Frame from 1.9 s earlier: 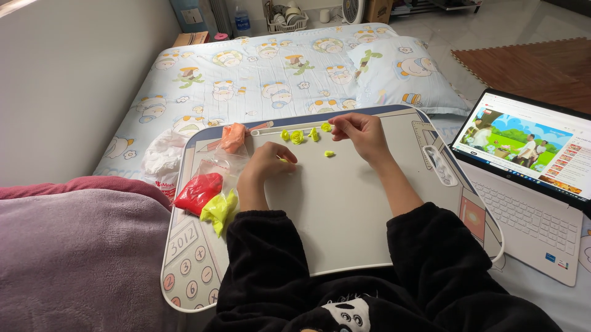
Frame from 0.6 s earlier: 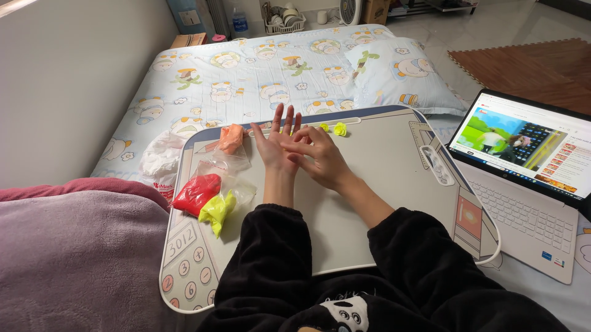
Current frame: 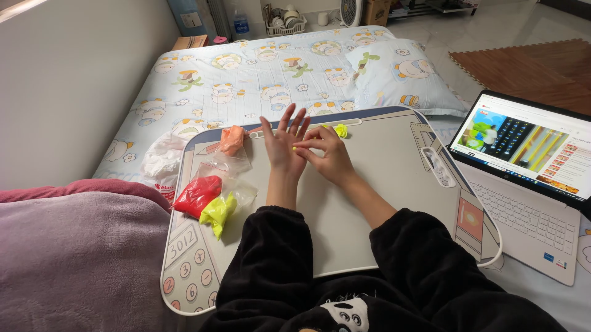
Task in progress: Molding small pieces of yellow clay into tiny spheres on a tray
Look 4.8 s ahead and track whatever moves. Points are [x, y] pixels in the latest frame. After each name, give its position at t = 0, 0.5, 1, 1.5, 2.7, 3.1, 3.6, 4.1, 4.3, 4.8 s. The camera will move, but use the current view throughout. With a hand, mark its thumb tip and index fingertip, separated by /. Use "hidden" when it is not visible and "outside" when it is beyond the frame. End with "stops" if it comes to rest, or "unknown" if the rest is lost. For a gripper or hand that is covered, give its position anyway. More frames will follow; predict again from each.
small yellow clay petal: [294, 148] [335, 117] [325, 120] [326, 124] [328, 125] [327, 131] [328, 125] [328, 134] [328, 130] [328, 136]
left hand: [260, 118]/[295, 106] [323, 127]/[326, 117] [318, 122]/[322, 117] [323, 129]/[322, 123] [327, 130]/[327, 126] [327, 137]/[323, 133] [327, 132]/[327, 130] [331, 144]/[325, 138] [333, 136]/[329, 133] [332, 143]/[325, 140]
right hand: [298, 153]/[295, 146] [340, 118]/[337, 116] [334, 124]/[332, 116] [330, 124]/[330, 124] [332, 123]/[330, 122] [329, 137]/[330, 130] [334, 127]/[331, 123] [330, 136]/[332, 131] [332, 129]/[331, 128] [330, 135]/[331, 133]

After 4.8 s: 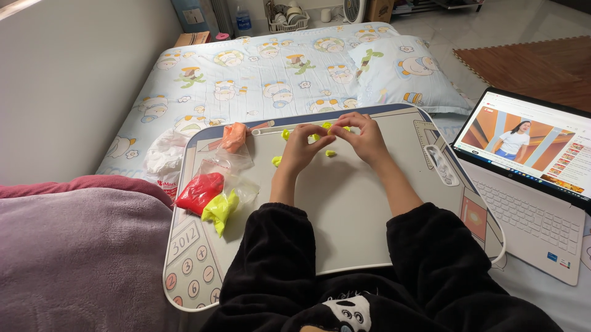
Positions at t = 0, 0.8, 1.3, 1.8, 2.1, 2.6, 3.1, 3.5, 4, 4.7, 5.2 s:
small yellow clay rosebud: [330, 153] [330, 153] [330, 153] [330, 153] [330, 153] [330, 153] [330, 143] [336, 123] [324, 116] [323, 118] [329, 120]
small yellow clay petal: [331, 132] [329, 125] [329, 123] [330, 117] [337, 113] [338, 144] [339, 144] [339, 144] [339, 144] [340, 142] [339, 120]
left hand: [335, 139]/[327, 136] [329, 131]/[325, 129] [328, 127]/[324, 120] [326, 121]/[322, 114] [329, 120]/[324, 110] [315, 119]/[311, 111] [312, 133]/[314, 119] [335, 135]/[335, 125] [321, 123]/[325, 119] [320, 123]/[323, 118] [325, 126]/[328, 121]
right hand: [332, 132]/[334, 129] [333, 129]/[331, 130] [334, 128]/[331, 125] [336, 126]/[334, 122] [343, 119]/[341, 116] [344, 144]/[347, 141] [334, 147]/[333, 140] [341, 127]/[343, 121] [344, 128]/[340, 130] [342, 146]/[347, 141] [342, 123]/[345, 120]

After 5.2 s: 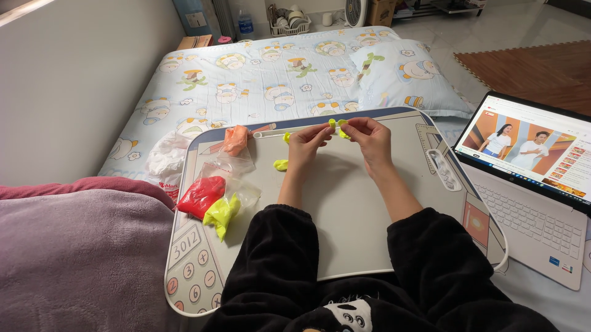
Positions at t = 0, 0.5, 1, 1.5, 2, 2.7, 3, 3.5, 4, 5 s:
oblong yellow clay lump: [281, 165] [281, 165] [281, 165] [281, 165] [281, 165] [281, 165] [281, 165] [281, 165] [288, 163] [306, 162]
small yellow clay rosebud: [331, 123] [333, 123] [334, 125] [334, 125] [333, 126] [332, 126] [330, 126] [341, 164] stops
left hand: [328, 129]/[330, 124] [330, 129]/[332, 125] [331, 131]/[332, 125] [331, 131]/[332, 126] [331, 133]/[329, 128] [332, 133]/[328, 128] [331, 134]/[327, 128] [334, 170]/[335, 158] [292, 173]/[290, 158] [312, 150]/[317, 155]
right hand: [345, 126]/[347, 123] [342, 126]/[345, 124] [340, 128]/[344, 125] [341, 129]/[338, 126] [343, 129]/[337, 127] [343, 129]/[337, 131] [348, 126]/[340, 129] [368, 117]/[361, 118] [356, 120]/[350, 122] [321, 156]/[318, 151]

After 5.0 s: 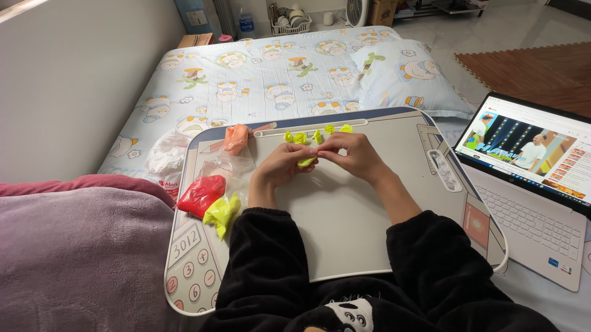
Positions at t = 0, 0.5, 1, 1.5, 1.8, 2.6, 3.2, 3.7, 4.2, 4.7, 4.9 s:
small yellow clay petal: hidden hidden hidden hidden hidden hidden [303, 159] [313, 148] [325, 138] [336, 127] [334, 128]
left hand: [311, 149]/[317, 154] [311, 150]/[313, 154] [312, 175]/[309, 169] [313, 141]/[306, 141] [288, 115]/[295, 119] [271, 129]/[302, 115] [263, 132]/[296, 117] [264, 131]/[298, 115] [285, 119]/[312, 112] [334, 132]/[335, 123] [329, 130]/[331, 124]
right hand: [321, 156]/[318, 151] [336, 131]/[337, 131] [331, 144]/[330, 138] [332, 140]/[327, 132] [332, 137]/[329, 135] [298, 160]/[301, 153] [309, 156]/[304, 157] [305, 161]/[300, 156] [319, 148]/[319, 143] [342, 129]/[337, 128] [342, 131]/[339, 122]

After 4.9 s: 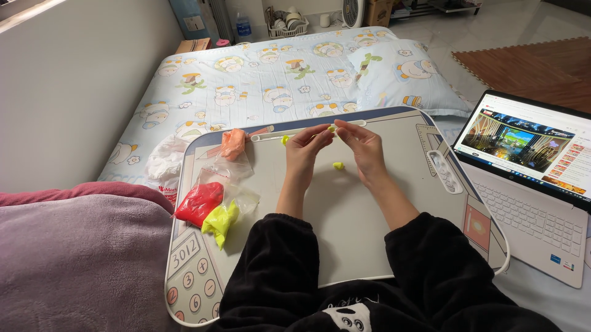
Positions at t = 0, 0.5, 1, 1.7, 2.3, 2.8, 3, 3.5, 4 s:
small yellow clay petal: [331, 129] [332, 133] [331, 135] [336, 135] [332, 144] [332, 136] [332, 141] [331, 143] [329, 145]
left hand: [327, 132]/[329, 125] [332, 140]/[330, 126] [325, 136]/[328, 134] [336, 145]/[333, 136] [334, 150]/[330, 146] [333, 143]/[331, 140] [332, 148]/[327, 145] [336, 154]/[331, 147] [332, 151]/[327, 149]
right hand: [340, 132]/[337, 123] [339, 135]/[336, 133] [341, 135]/[338, 125] [343, 132]/[339, 132] [336, 148]/[335, 140] [340, 137]/[334, 132] [341, 139]/[338, 129] [333, 144]/[333, 142] [334, 145]/[332, 142]

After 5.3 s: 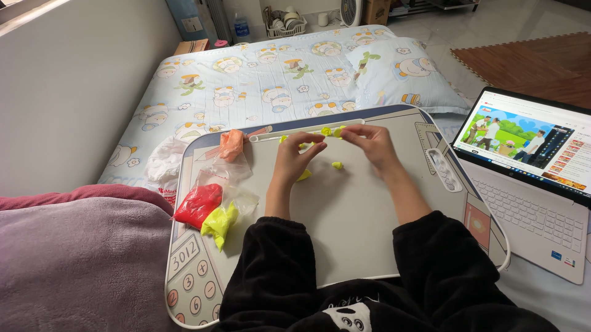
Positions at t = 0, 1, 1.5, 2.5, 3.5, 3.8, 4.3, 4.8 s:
small yellow clay rosebud: [337, 165] [325, 122] [329, 125] [341, 133] [331, 128] [332, 130] [336, 138] [334, 160]
left hand: [325, 145]/[323, 139] [325, 131]/[324, 122] [328, 134]/[326, 125] [337, 141]/[333, 134] [333, 136]/[332, 128] [333, 137]/[331, 128] [335, 146]/[331, 138] [327, 166]/[326, 156]
right hand: [344, 134]/[341, 130] [342, 129]/[343, 124] [338, 131]/[338, 126] [347, 129]/[346, 131] [346, 135]/[342, 132] [342, 138]/[340, 134] [356, 127]/[353, 124] [364, 120]/[361, 117]

